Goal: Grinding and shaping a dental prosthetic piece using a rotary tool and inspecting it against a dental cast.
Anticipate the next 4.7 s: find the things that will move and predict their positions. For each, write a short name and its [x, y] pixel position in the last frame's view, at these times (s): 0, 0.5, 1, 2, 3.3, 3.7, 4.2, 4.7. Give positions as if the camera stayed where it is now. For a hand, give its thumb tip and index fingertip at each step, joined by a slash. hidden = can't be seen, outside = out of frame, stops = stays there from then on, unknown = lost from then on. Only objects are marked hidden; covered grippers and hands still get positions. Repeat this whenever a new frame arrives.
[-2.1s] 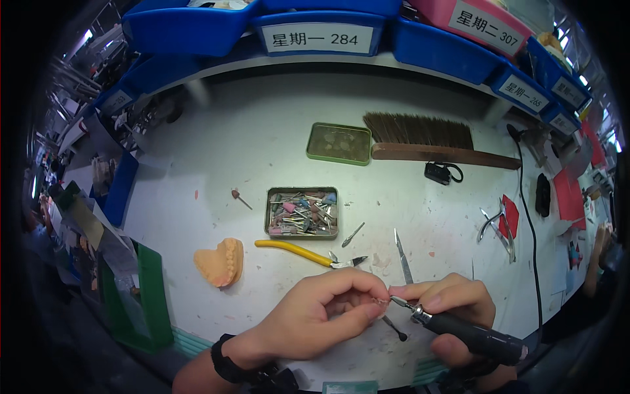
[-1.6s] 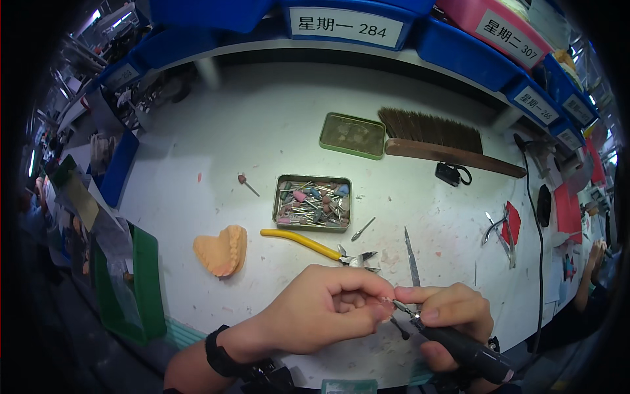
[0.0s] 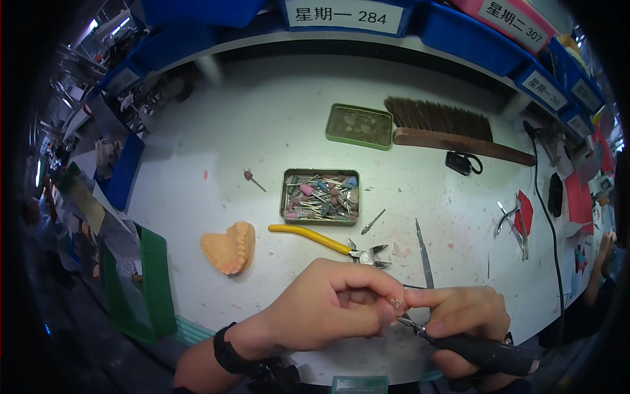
black rotary handpiece: [478, 351] [476, 324] [470, 329] [482, 326] [484, 314] stops
small pink dental prosthetic piece: [397, 305] [392, 282] [395, 287] [393, 290] [385, 280] [391, 286] [392, 287] [392, 292]
left hand: [389, 315]/[404, 298] [382, 299]/[378, 282] [377, 303]/[371, 289] [380, 306]/[379, 295] [379, 292]/[382, 269] [382, 299]/[385, 278] [382, 301]/[386, 282] [383, 303]/[386, 284]
right hand: [425, 364]/[438, 324] [426, 335]/[443, 286] [416, 334]/[430, 294] [429, 335]/[438, 297] [451, 326]/[450, 276] [433, 325]/[441, 279] [434, 329]/[441, 285] [439, 326]/[442, 284]

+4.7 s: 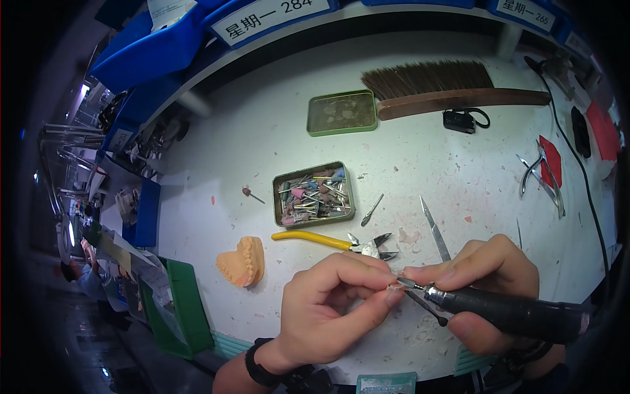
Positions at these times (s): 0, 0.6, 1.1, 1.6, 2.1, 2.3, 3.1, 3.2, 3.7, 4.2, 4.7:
black rotary handpiece: [502, 312] [497, 323] [488, 345] [481, 354] [483, 356] [485, 357] [496, 342] [499, 309] [500, 297] [509, 287] [506, 289]
small pink dental prosthetic piece: [396, 288] [403, 292] [401, 294] [399, 302] [398, 305] [399, 307] [409, 312] [412, 308] [418, 288] [413, 292] [402, 275]
left hand: [388, 300]/[386, 280] [392, 298]/[398, 272] [393, 298]/[406, 278] [390, 305]/[404, 281] [390, 307]/[404, 291] [391, 308]/[403, 294] [393, 314]/[403, 287] [394, 313]/[396, 282] [406, 306]/[408, 280] [397, 303]/[402, 289] [385, 288]/[386, 266]
right hand: [445, 327]/[447, 275] [436, 356]/[450, 288] [429, 358]/[451, 301] [418, 347]/[431, 314] [419, 351]/[433, 319] [419, 355]/[433, 322] [432, 355]/[448, 309] [436, 331]/[445, 286] [432, 287]/[444, 251] [454, 273]/[453, 243] [465, 300]/[449, 244]

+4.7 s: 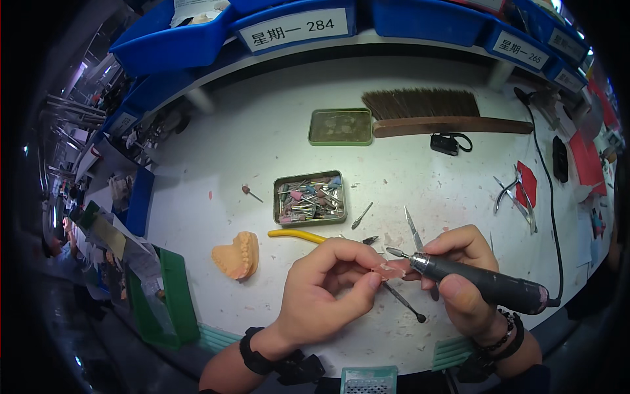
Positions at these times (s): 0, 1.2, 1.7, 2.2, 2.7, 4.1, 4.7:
black rotary handpiece: [477, 282] [475, 290] [485, 283] [481, 289] [480, 290] [470, 289] [492, 274]
small pink dental prosthetic piece: [388, 270] [398, 287] [385, 269] [381, 273] [382, 272] [386, 267] [344, 348]
left hand: [373, 281]/[374, 262] [381, 293]/[390, 278] [373, 283]/[374, 264] [370, 287]/[371, 266] [370, 286]/[369, 268] [374, 283]/[370, 263] [327, 341]/[349, 325]
right hand: [442, 289]/[429, 245] [421, 291]/[433, 257] [452, 291]/[434, 242] [447, 299]/[439, 258] [443, 301]/[436, 262] [423, 301]/[419, 261] [476, 271]/[456, 234]

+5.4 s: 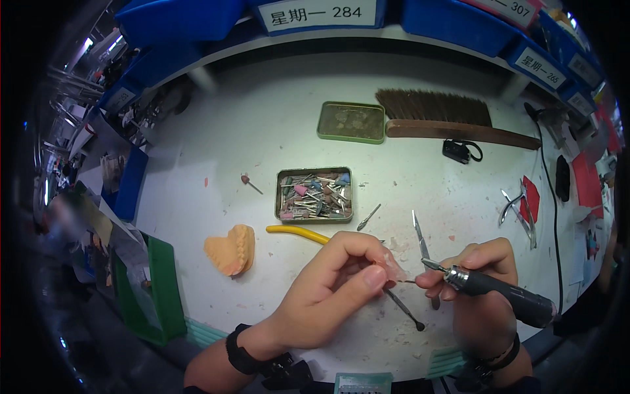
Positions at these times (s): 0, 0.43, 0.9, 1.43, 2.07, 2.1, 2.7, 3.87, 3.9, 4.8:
black rotary handpiece: [498, 293] [500, 289] [494, 298] [487, 300] [486, 305] [485, 305] [486, 305] [493, 308] [493, 307] [488, 310]
small pink dental prosthetic piece: [392, 268] [398, 276] [392, 273] [388, 272] [386, 273] [386, 273] [388, 277] [394, 283] stops
left hand: [375, 283]/[382, 264] [380, 283]/[384, 261] [379, 281]/[381, 261] [374, 279]/[374, 260] [376, 282]/[376, 263] [376, 282]/[376, 263] [377, 286]/[378, 266] [380, 295]/[382, 273] stops
right hand: [496, 299]/[467, 256] [478, 290]/[459, 252] [464, 300]/[444, 264] [449, 299]/[441, 269] [445, 305]/[437, 275] [446, 305]/[437, 274] [449, 304]/[439, 273] [458, 311]/[449, 279] [458, 311]/[449, 279] [449, 320]/[444, 282]

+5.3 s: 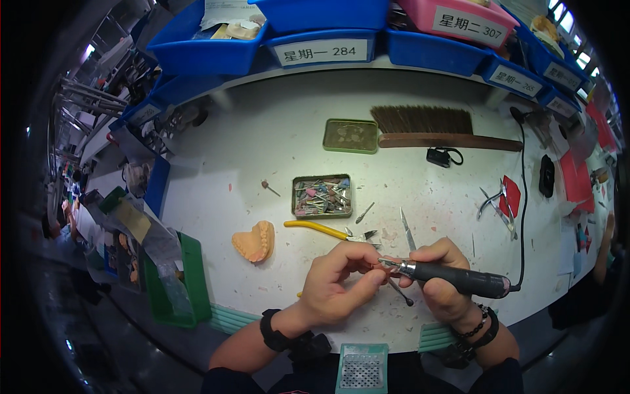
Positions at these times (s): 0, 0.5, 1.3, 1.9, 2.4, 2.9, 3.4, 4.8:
black rotary handpiece: [455, 279] [448, 317] [438, 333] [439, 326] [425, 340] [432, 334] [425, 341] [434, 331]
small pink dental prosthetic piece: [381, 268] [380, 274] [371, 285] [378, 289] [372, 288] [372, 293] [370, 289] [372, 295]
left hand: [376, 277]/[374, 260] [365, 268]/[382, 259] [361, 275]/[383, 274] [367, 280]/[385, 280] [362, 279]/[383, 280] [363, 283]/[384, 284] [366, 286]/[384, 288] [362, 280]/[382, 285]
right hand: [425, 286]/[417, 260] [411, 318]/[424, 281] [398, 333]/[402, 306] [397, 326]/[404, 303] [394, 327]/[399, 313] [393, 333]/[400, 316] [394, 334]/[400, 315] [399, 338]/[407, 310]

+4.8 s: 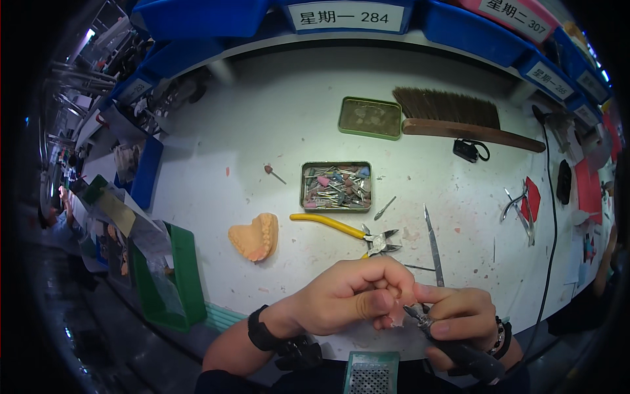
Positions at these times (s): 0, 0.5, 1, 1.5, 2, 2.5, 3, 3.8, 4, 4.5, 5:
black rotary handpiece: [461, 352] [469, 357] [490, 301] [474, 304] [471, 305] [476, 304] [476, 306] [480, 303] [484, 300] [484, 298] [476, 300]
small pink dental prosthetic piece: [398, 311] [399, 314] [409, 269] [399, 269] [395, 274] [395, 276] [396, 276] [395, 279] [391, 272] stops
left hand: [391, 298]/[406, 297] [392, 305]/[407, 299] [398, 282]/[399, 256] [396, 281]/[390, 259] [395, 283]/[389, 260] [394, 286]/[391, 261] [392, 285]/[387, 263] stops
right hand: [421, 356]/[436, 330] [427, 367]/[439, 332] [457, 318]/[460, 267] [436, 317]/[445, 272] [431, 317]/[438, 275] [440, 321]/[441, 279] [439, 318]/[446, 276] [448, 324]/[444, 277] [454, 317]/[454, 271] [448, 307]/[449, 265] [438, 314]/[438, 270]

